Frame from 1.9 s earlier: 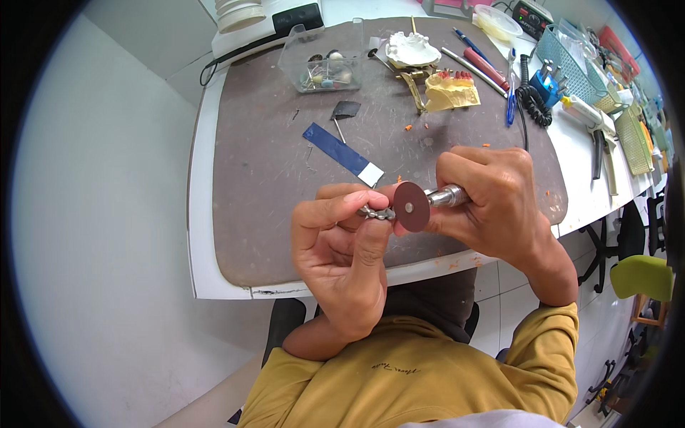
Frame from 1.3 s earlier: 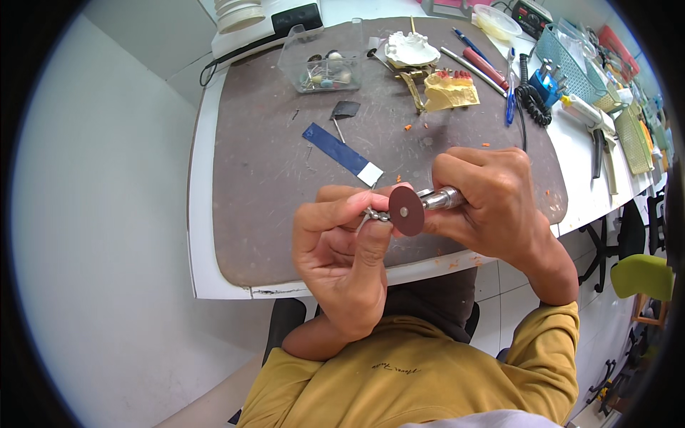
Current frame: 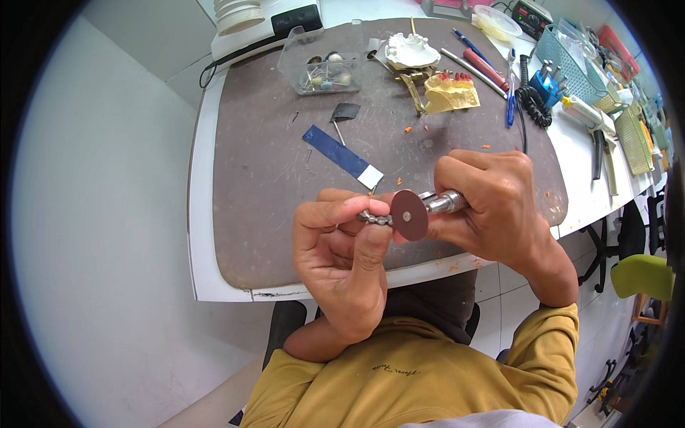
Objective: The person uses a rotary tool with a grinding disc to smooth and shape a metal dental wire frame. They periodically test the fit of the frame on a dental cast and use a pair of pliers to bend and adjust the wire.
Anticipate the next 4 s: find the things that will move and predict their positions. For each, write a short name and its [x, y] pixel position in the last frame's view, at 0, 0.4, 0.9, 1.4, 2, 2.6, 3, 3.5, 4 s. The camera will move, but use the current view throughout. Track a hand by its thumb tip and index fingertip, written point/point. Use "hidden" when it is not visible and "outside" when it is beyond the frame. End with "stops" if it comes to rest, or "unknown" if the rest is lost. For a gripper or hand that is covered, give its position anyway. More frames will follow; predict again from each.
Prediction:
rotary tool with grinding disc: [445, 202] [445, 202] [446, 203] [447, 201] [444, 195] [458, 185] [458, 184] [455, 199] [451, 199]
metal dental frame: [376, 219] [376, 219] [375, 221] [376, 220] [376, 215] [374, 194] [379, 191] [386, 194] [386, 196]
left hand: [379, 236]/[352, 200] [380, 238]/[354, 201] [384, 240]/[353, 203] [384, 238]/[357, 204] [374, 232]/[357, 201] [366, 206]/[346, 179] [371, 201]/[360, 179] [385, 209]/[370, 179] [387, 210]/[370, 183]
right hand: [399, 232]/[459, 200] [399, 232]/[458, 200] [399, 229]/[460, 200] [399, 231]/[460, 199] [397, 226]/[460, 195] [406, 212]/[470, 183] [407, 207]/[478, 183] [415, 220]/[474, 187] [412, 228]/[470, 190]

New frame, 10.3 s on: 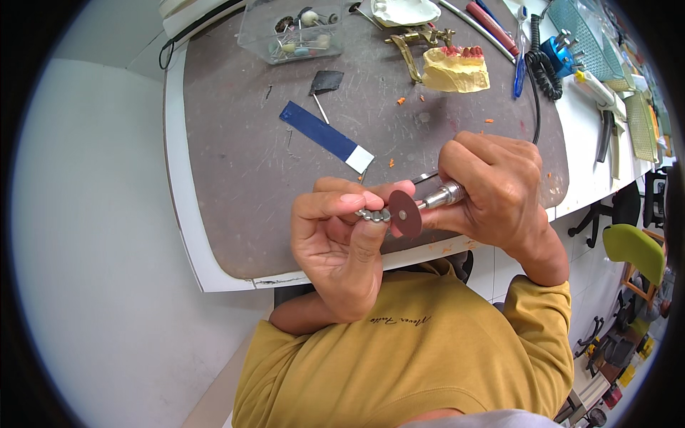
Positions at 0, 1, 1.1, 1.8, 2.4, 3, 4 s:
rotary tool with grinding disc: [445, 195] [456, 183] [455, 183] [448, 189] [445, 189] [445, 191] [447, 185]

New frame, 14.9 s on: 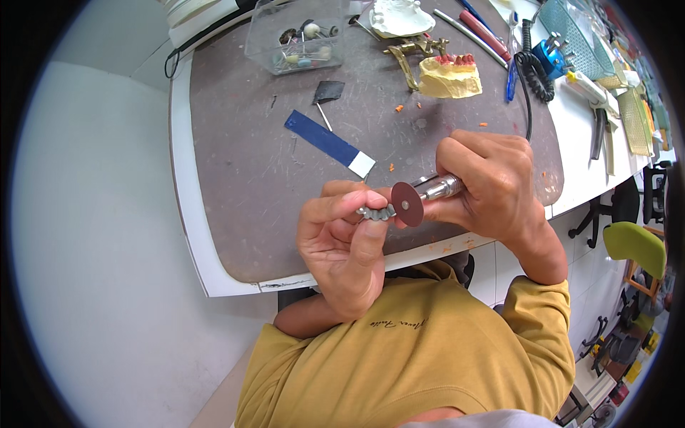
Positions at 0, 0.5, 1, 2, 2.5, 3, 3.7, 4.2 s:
left hand: [374, 230]/[350, 194] [366, 221]/[351, 186] [360, 220]/[349, 187] [365, 222]/[350, 191] [364, 224]/[349, 194] [363, 222]/[348, 194] [360, 222]/[344, 186] [363, 221]/[345, 178]

